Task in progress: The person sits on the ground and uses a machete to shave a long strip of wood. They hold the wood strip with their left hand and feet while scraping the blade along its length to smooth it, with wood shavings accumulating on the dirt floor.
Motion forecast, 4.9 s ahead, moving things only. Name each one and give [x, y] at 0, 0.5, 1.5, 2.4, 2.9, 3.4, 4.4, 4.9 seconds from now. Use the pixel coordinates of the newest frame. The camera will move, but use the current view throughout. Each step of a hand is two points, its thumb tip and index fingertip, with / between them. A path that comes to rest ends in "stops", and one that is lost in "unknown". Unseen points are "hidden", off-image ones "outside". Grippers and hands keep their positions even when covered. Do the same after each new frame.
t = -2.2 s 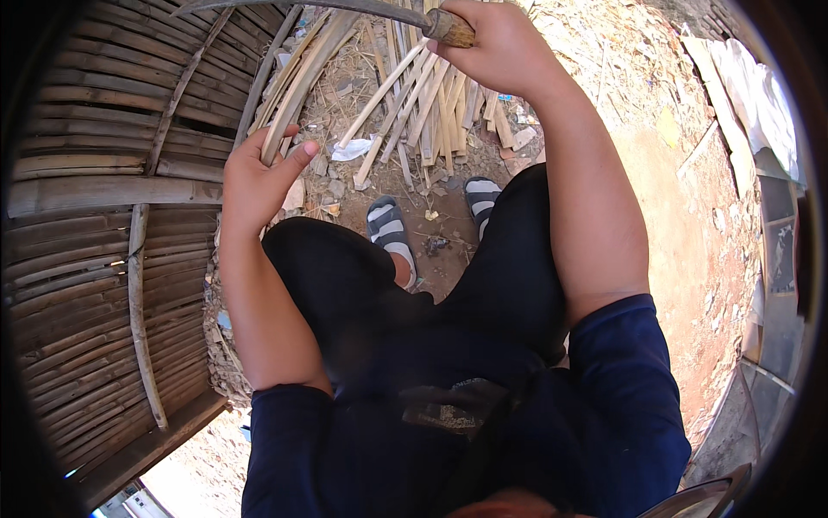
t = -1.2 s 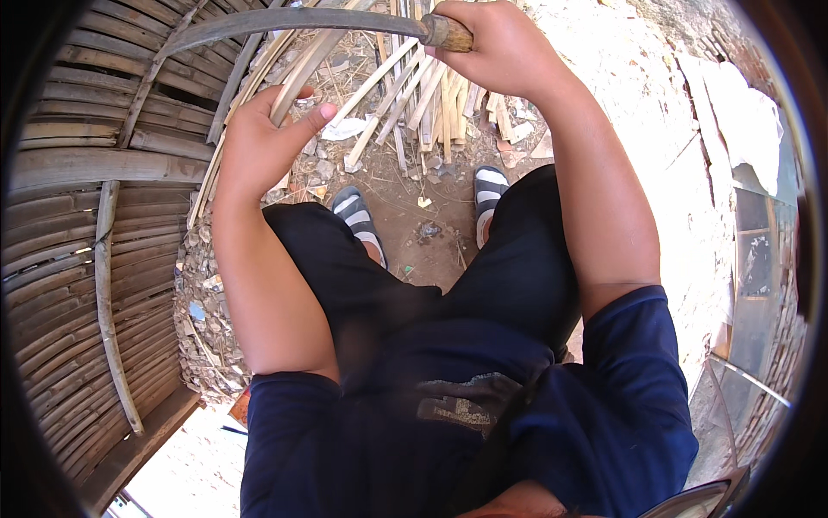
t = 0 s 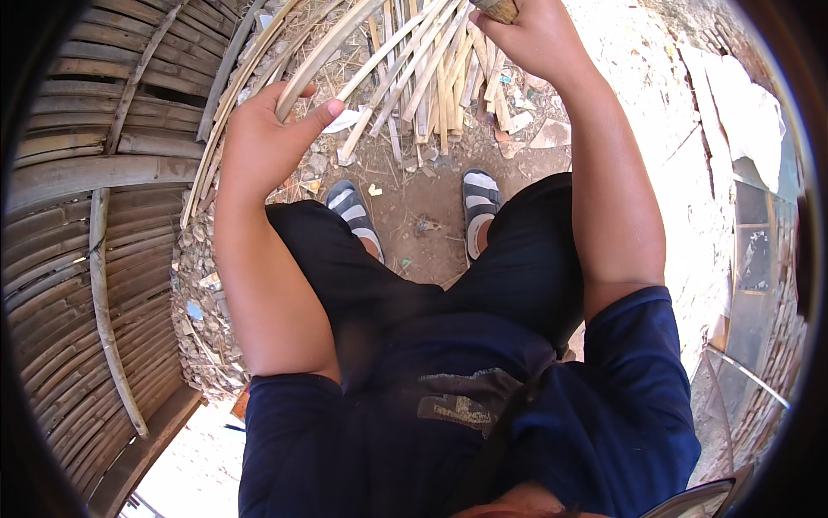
machete with wooden handle: [484, 4] [341, 23] [355, 21] [346, 7] [355, 0] outside outside outside
long pale wood strip: [356, 16] [373, 8] outside outside outside outside outside outside
left hand: [339, 108]/[307, 104] [328, 111]/[298, 105] [319, 107]/[293, 104] [322, 114]/[297, 105] [301, 111]/[274, 108] [263, 106]/[241, 107] [244, 114]/[224, 103] [242, 117]/[225, 105]
right hand: [468, 21]/[472, 6] [473, 44]/[466, 28] [469, 49]/[478, 30] [445, 46]/[475, 28] [465, 41]/[483, 24] [500, 26]/[511, 13] [540, 2]/outside [548, 6]/outside

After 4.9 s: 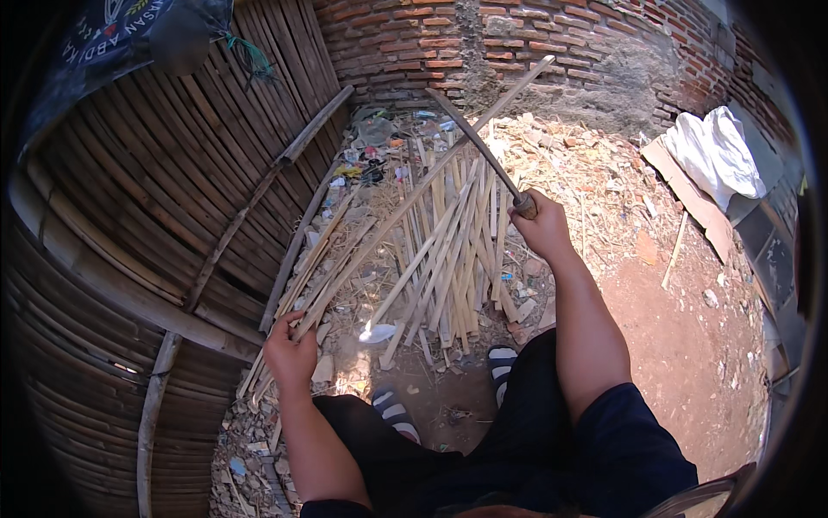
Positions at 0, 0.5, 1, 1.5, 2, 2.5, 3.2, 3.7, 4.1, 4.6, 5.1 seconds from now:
machete with wooden handle: [483, 148] [429, 203] [399, 285] [418, 214] [487, 157] [460, 165] [488, 150] [385, 261] [409, 212] [481, 153] [464, 170]
long pale wood strip: [417, 193] [431, 210] [444, 223] [431, 215] [411, 203] [419, 214] [419, 218] [426, 212] [420, 202] [421, 216] [426, 231]
right hand: [507, 219]/[511, 207] [493, 234]/[497, 227] [473, 264]/[472, 251] [480, 254]/[483, 241] [501, 226]/[508, 219] [489, 223]/[499, 215] [504, 211]/[513, 204] [464, 259]/[465, 248] [475, 249]/[480, 237] [506, 211]/[513, 205] [499, 225]/[507, 216]

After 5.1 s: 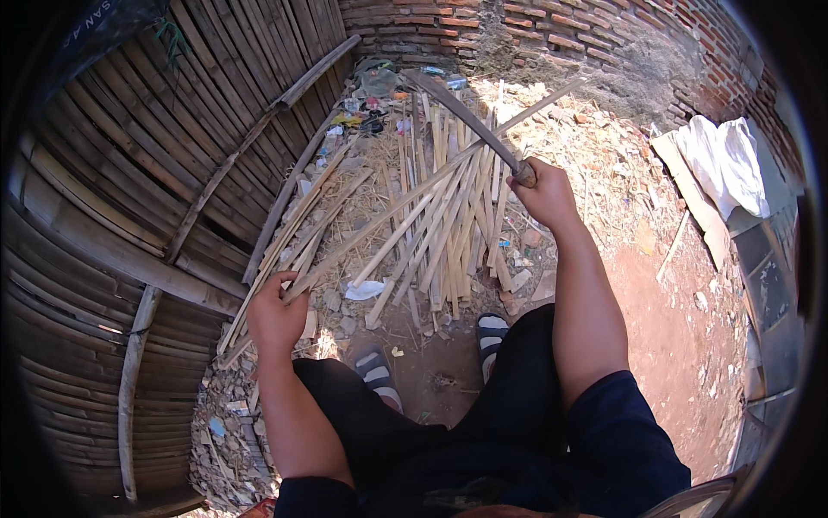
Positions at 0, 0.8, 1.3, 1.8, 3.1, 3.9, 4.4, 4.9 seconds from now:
machete with wooden handle: [475, 124] [443, 133] [476, 111] [379, 207] [376, 191] [432, 134] [457, 119] [391, 175]
long pale wood strip: [427, 185] [412, 156] [410, 155] [422, 167] [430, 165] [434, 154] stops
left hand: [305, 290]/[292, 276] [297, 283]/[285, 271] [295, 285]/[283, 272] [317, 285]/[303, 281] [330, 294]/[309, 278] [346, 299]/[330, 289] stops
right hand: [507, 187]/[515, 179] [493, 198]/[497, 185] [509, 176]/[517, 171] [447, 228]/[457, 206] [466, 207]/[473, 195] [499, 186]/[505, 175] [499, 181]/[507, 170] [479, 198]/[485, 186]

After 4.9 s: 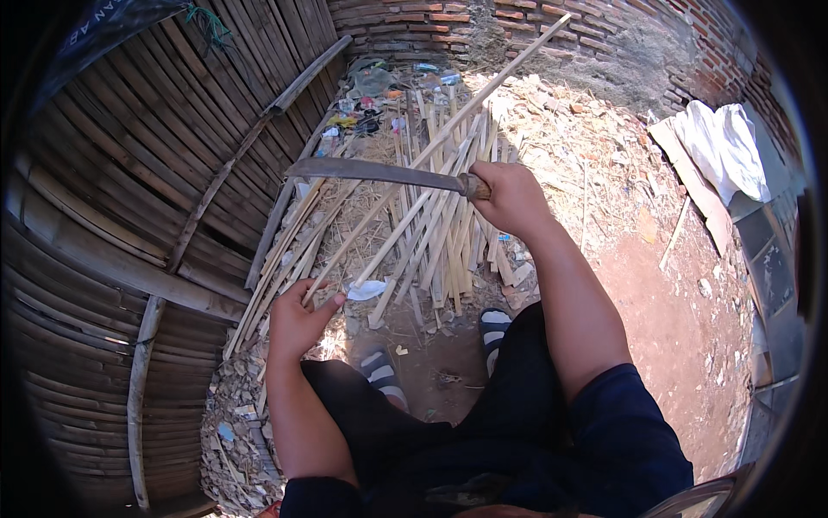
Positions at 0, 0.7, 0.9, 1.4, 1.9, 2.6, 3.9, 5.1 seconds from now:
machete with wooden handle: [388, 174] [446, 117] [475, 102] [422, 125] [358, 258] [363, 250] [366, 241] [383, 198]
long pale wood strip: [426, 153] [414, 145] [418, 146] [420, 146] [442, 153] [436, 158] [434, 150] [370, 197]
left hand: [343, 298]/[325, 290] [334, 301]/[320, 292] [337, 299]/[320, 290] [337, 299]/[323, 295] [348, 297]/[333, 285] [345, 300]/[326, 286] [349, 296]/[331, 285] [305, 433]/[294, 435]
right hand: [477, 194]/[483, 182] [503, 166]/[512, 161] [512, 166]/[522, 162] [494, 175]/[501, 167] [445, 229]/[448, 218] [447, 223]/[449, 214] [449, 220]/[453, 211] [471, 214]/[475, 206]

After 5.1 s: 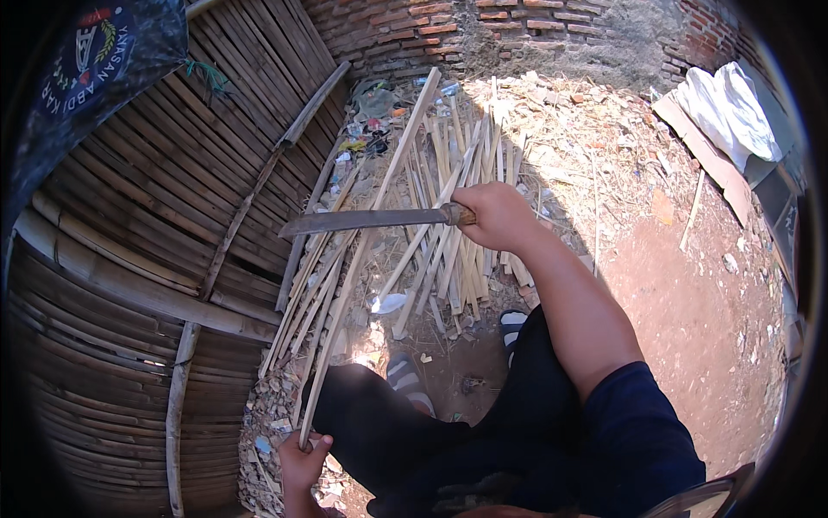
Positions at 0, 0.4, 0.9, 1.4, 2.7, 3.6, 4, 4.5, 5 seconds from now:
machete with wooden handle: [376, 218] [381, 225] [376, 219] [355, 284] [353, 234] [337, 335] [340, 359] [350, 333] [349, 356]
long pale wood strip: [373, 218] [373, 277] [364, 273] [367, 281] stops
left hand: [328, 437]/[318, 440] [326, 468]/[340, 474] [323, 465]/[340, 473] [322, 469]/[341, 477] [321, 464]/[342, 476] [320, 468]/[337, 490] stops
right hand: [459, 221]/[462, 214] [452, 240]/[448, 226] [443, 244]/[445, 232] [433, 273]/[430, 262] [429, 257]/[424, 246] [418, 296]/[407, 286] [415, 304]/[406, 293] [425, 287]/[418, 277] [421, 307]/[413, 300]

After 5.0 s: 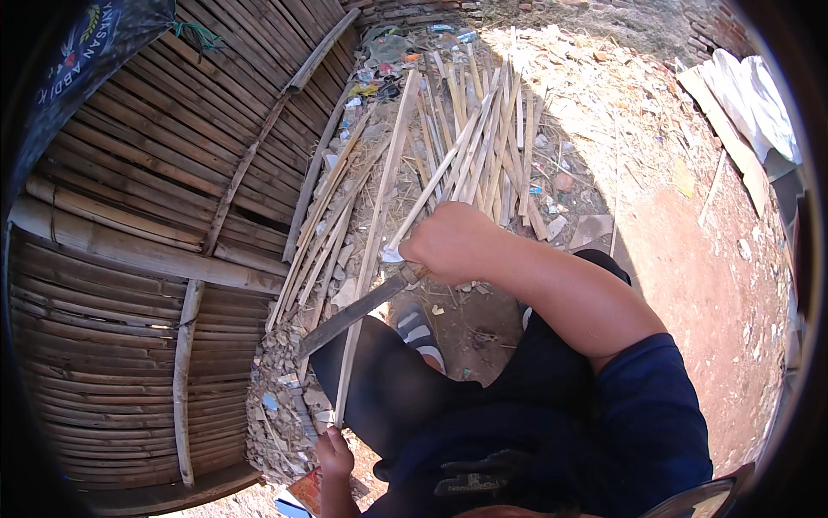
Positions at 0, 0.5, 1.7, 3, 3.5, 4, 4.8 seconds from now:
machete with wooden handle: [362, 306] [363, 300] [375, 274] [378, 142] [359, 165] [377, 147] [372, 305]
long pale wood strip: [376, 227] [373, 222] [378, 221] [367, 163] [384, 147] [393, 178] [383, 201]
left hand: [329, 424]/[343, 444] [336, 428]/[344, 432] [341, 428]/[338, 422] [365, 393]/[363, 395] [388, 395]/[383, 379] [390, 386]/[400, 374] [400, 381]/[402, 369]
right hand: [442, 255]/[434, 246] [448, 251]/[434, 241] [458, 225]/[453, 217] [473, 168]/[478, 158] [460, 183]/[460, 166] [464, 177]/[460, 164] [450, 247]/[444, 234]

